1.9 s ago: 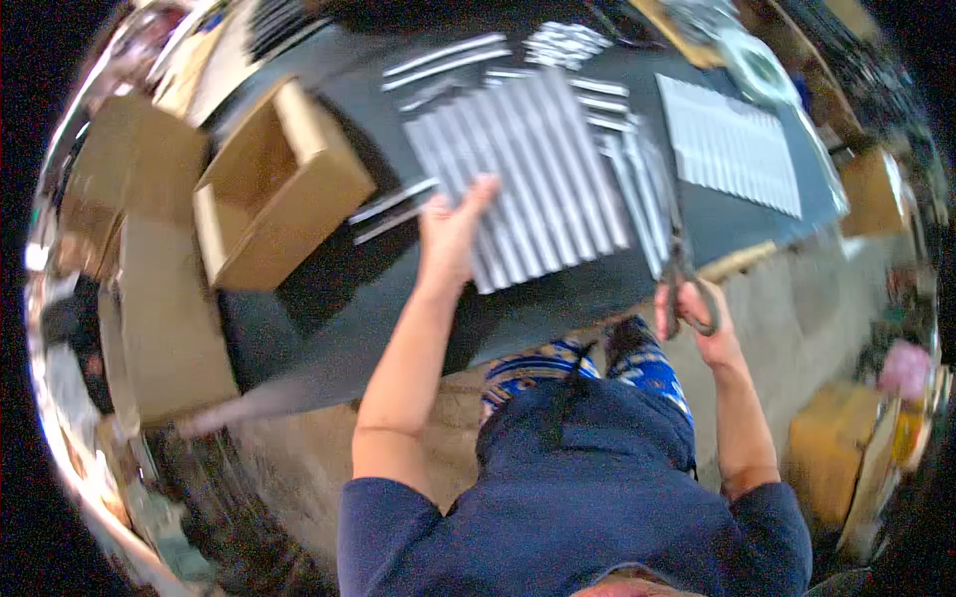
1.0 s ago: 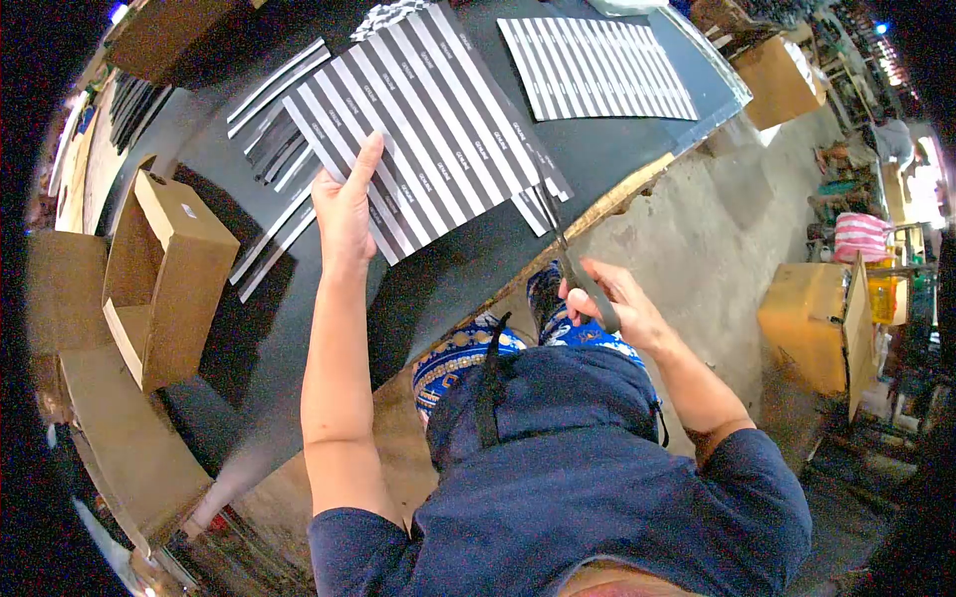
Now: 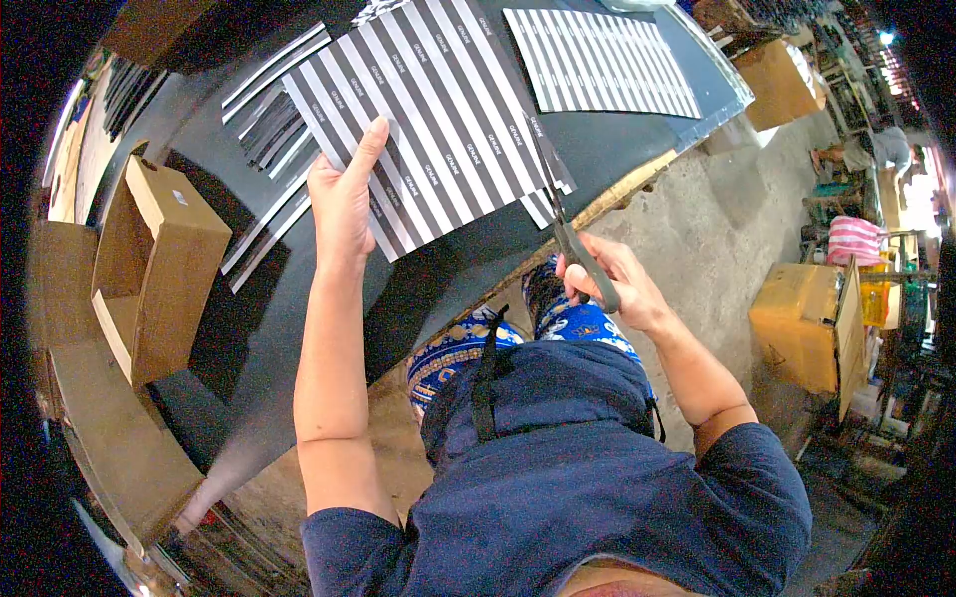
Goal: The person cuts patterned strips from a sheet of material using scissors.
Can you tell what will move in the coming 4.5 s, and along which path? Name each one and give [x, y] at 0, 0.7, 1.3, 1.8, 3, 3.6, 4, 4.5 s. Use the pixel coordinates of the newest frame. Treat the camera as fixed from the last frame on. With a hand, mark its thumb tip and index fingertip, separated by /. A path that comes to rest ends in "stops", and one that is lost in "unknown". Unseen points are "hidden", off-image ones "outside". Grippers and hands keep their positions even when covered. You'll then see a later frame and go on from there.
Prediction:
black-and-white striped sheet: [421, 119] [422, 120] [422, 120] [422, 122] [419, 120] [441, 130] stops
large dark scissors: [560, 222] [561, 222] [561, 223] [561, 222] [561, 222] [565, 194] stops
left hand: [382, 127]/[383, 120] [383, 124]/[383, 121] [381, 125]/[383, 121] [384, 125]/[383, 122] [380, 127]/[381, 123] [403, 132]/[406, 130] stops
right hand: [560, 273]/[572, 276] [563, 274]/[569, 275] [563, 274]/[568, 274] [558, 273]/[572, 277] [563, 269]/[572, 280] [565, 237]/[572, 248] stops

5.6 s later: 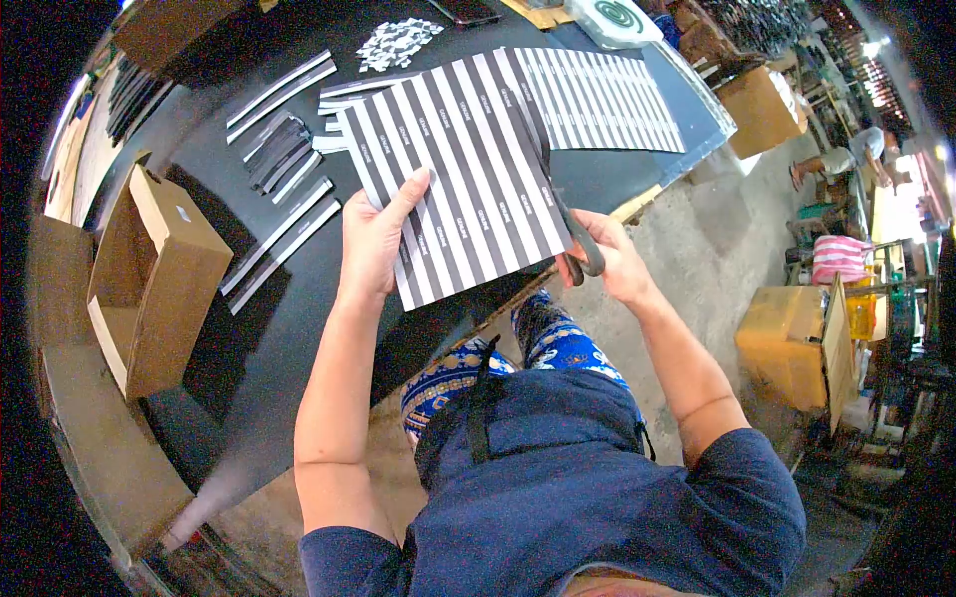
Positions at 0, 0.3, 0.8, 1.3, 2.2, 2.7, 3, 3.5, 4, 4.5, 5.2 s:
large dark scissors: [554, 197] [555, 195] [556, 199] [555, 199] [552, 198] [543, 156] [534, 153] [534, 153] [534, 154] [533, 154] [525, 143]
right hand: [562, 240]/[558, 249] [561, 236]/[554, 245] [559, 233]/[559, 243] [558, 233]/[551, 241] [550, 231]/[547, 238] [551, 196]/[537, 206] [543, 188]/[528, 200] [543, 186]/[530, 200] [540, 186]/[530, 203] [540, 188]/[531, 203] [537, 182]/[519, 186]

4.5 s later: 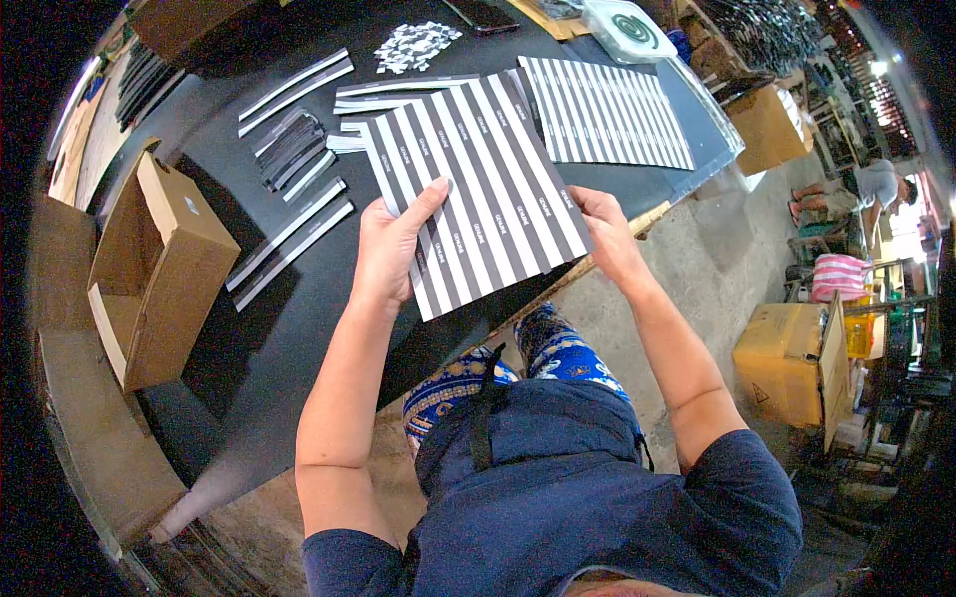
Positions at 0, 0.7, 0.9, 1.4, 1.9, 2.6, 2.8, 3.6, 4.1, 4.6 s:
black-and-white striped sheet: [476, 191] [474, 194] [473, 192] [418, 163] [426, 166] [434, 174] stops
large dark scissors: [551, 167] [544, 156] [548, 162] [593, 226] [579, 296] [554, 277] stops
left hand: [443, 186]/[443, 184] [445, 186]/[446, 182] [445, 192]/[439, 200] [390, 164]/[396, 160] [389, 160]/[390, 157] [407, 167]/[404, 160] stops
right hand: [557, 202]/[546, 216] [554, 195]/[535, 198] [567, 205]/[550, 182] [595, 259]/[586, 272] [583, 348]/[590, 348] [559, 320]/[573, 329] stops

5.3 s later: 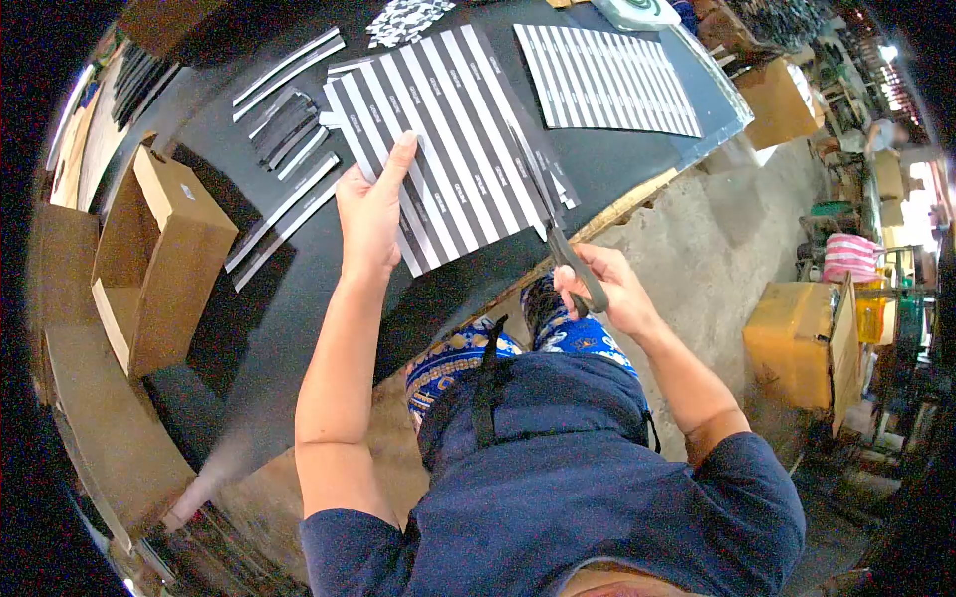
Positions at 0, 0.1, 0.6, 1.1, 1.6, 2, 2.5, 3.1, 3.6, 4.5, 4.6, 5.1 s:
black-and-white striped sheet: [439, 149] [443, 151] [440, 148] [438, 145] [437, 146] [436, 146] [458, 154] [455, 154] [453, 153] [470, 161] [467, 160] [462, 156]
large dark scissors: [553, 227] [555, 218] [556, 214] [554, 211] [553, 212] [552, 212] [555, 182] [552, 176] [552, 177] [547, 156] [545, 151] [542, 149]
right hand: [555, 273]/[566, 287] [553, 261]/[564, 275] [552, 255]/[566, 271] [549, 254]/[564, 270] [548, 253]/[558, 269] [547, 252]/[558, 268] [552, 232]/[559, 244] [550, 222]/[552, 232] [551, 216]/[549, 231] [554, 205]/[543, 212] [551, 197]/[538, 205] [544, 188]/[533, 202]

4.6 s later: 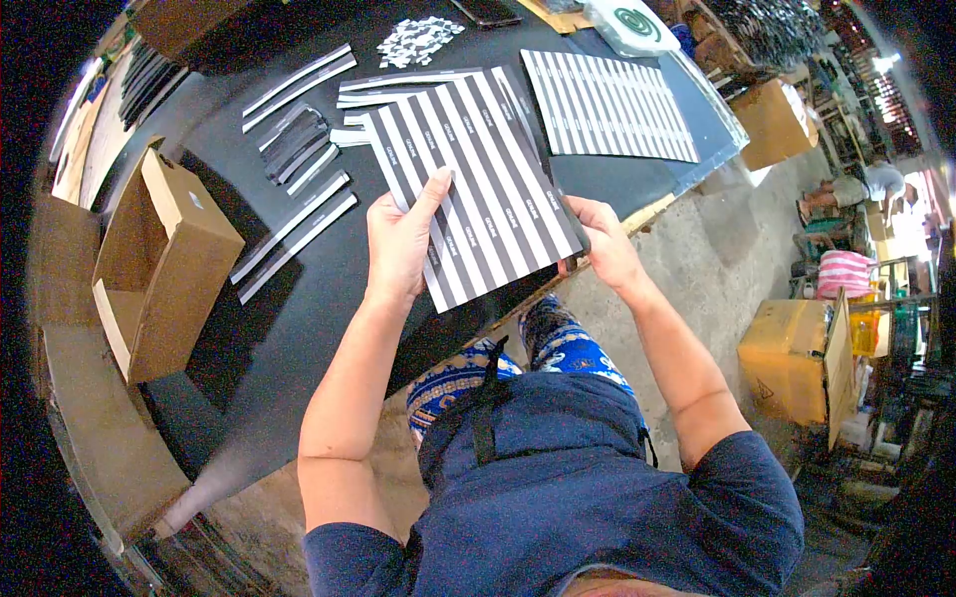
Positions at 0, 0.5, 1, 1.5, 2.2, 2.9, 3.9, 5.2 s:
black-and-white striped sheet: [478, 187] [473, 183] [471, 182] [477, 190] [477, 190] [441, 176] [448, 164] [446, 182]
large dark scissors: [551, 179] [549, 177] [550, 180] [542, 154] [540, 157] [646, 228] [631, 264] [554, 280]
left hand: [445, 172]/[450, 177] [438, 170]/[444, 172] [440, 172]/[444, 172] [448, 175]/[452, 176] [446, 175]/[448, 178] [421, 162]/[415, 173] [430, 166]/[421, 181] [412, 166]/[416, 164]
right hand: [556, 224]/[544, 231] [550, 215]/[539, 228] [549, 219]/[534, 227] [548, 192]/[527, 195] [541, 194]/[522, 195] [647, 254]/[625, 280] [621, 300]/[621, 303] [556, 329]/[565, 338]

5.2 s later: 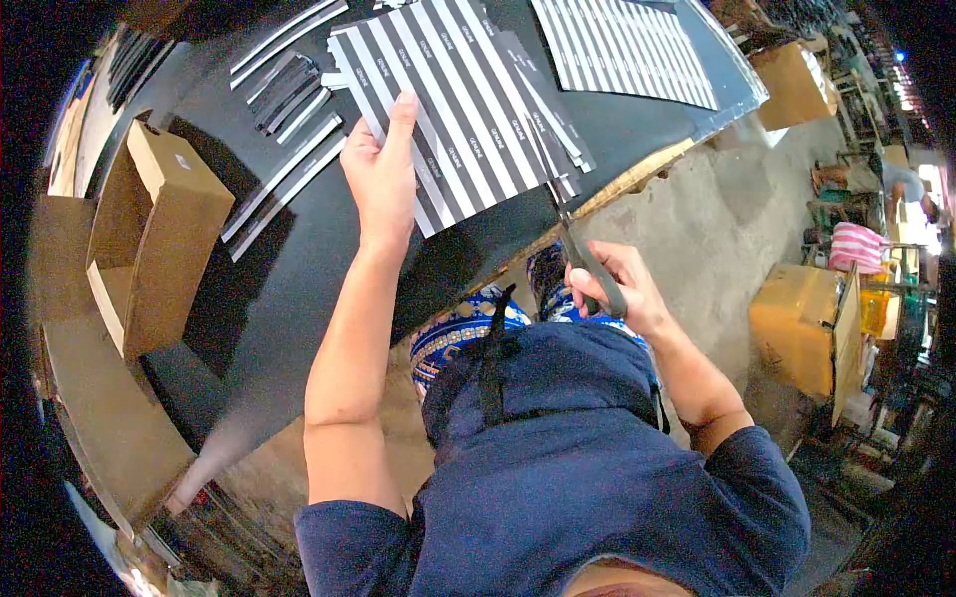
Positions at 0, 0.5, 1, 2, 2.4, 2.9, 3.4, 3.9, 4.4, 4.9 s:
black-and-white striped sheet: [445, 112] [444, 112] [442, 111] [440, 112] [439, 113] [438, 111] [436, 112] [467, 104] [464, 106] [459, 102]
large dark scissors: [566, 219] [566, 216] [565, 215] [566, 212] [567, 215] [566, 215] [567, 214] [577, 180] stops
left hand: [407, 96]/[413, 95] [406, 99]/[411, 96] [407, 100]/[412, 97] [401, 98]/[407, 96] [404, 98]/[410, 94] [401, 99]/[407, 97] [400, 100]/[408, 96] [464, 118]/[459, 109] [460, 120]/[456, 109] [456, 118]/[453, 108]
right hand: [569, 273]/[578, 284] [570, 266]/[579, 281] [568, 264]/[578, 278] [568, 262]/[583, 275] [569, 261]/[584, 279] [570, 260]/[580, 275] [570, 260]/[581, 274] [583, 224]/[589, 244] [576, 224]/[585, 242] [574, 226]/[584, 243]

